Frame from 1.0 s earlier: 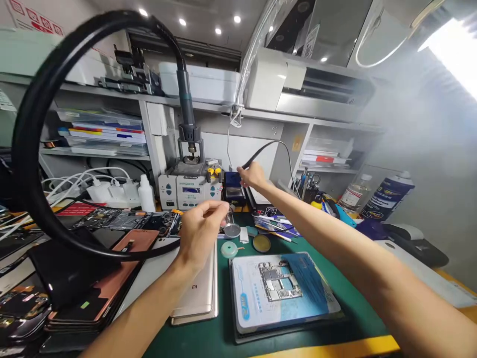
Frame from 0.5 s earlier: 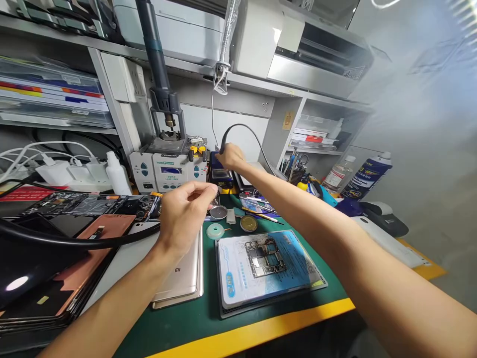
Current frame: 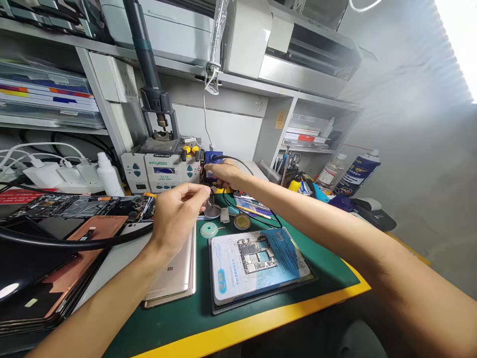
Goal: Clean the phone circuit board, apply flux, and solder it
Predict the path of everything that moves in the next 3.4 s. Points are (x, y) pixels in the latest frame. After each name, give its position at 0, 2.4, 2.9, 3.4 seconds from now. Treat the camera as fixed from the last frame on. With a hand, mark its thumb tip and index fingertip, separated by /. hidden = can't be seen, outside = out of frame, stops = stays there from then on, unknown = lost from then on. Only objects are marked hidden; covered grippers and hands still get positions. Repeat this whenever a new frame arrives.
thin solder wire on small spool: (209, 199) (208, 203) (211, 201) (220, 195)
left hand: (211, 188)/(210, 192) (211, 191)/(207, 187) (219, 186)/(214, 181) (240, 216)/(236, 220)

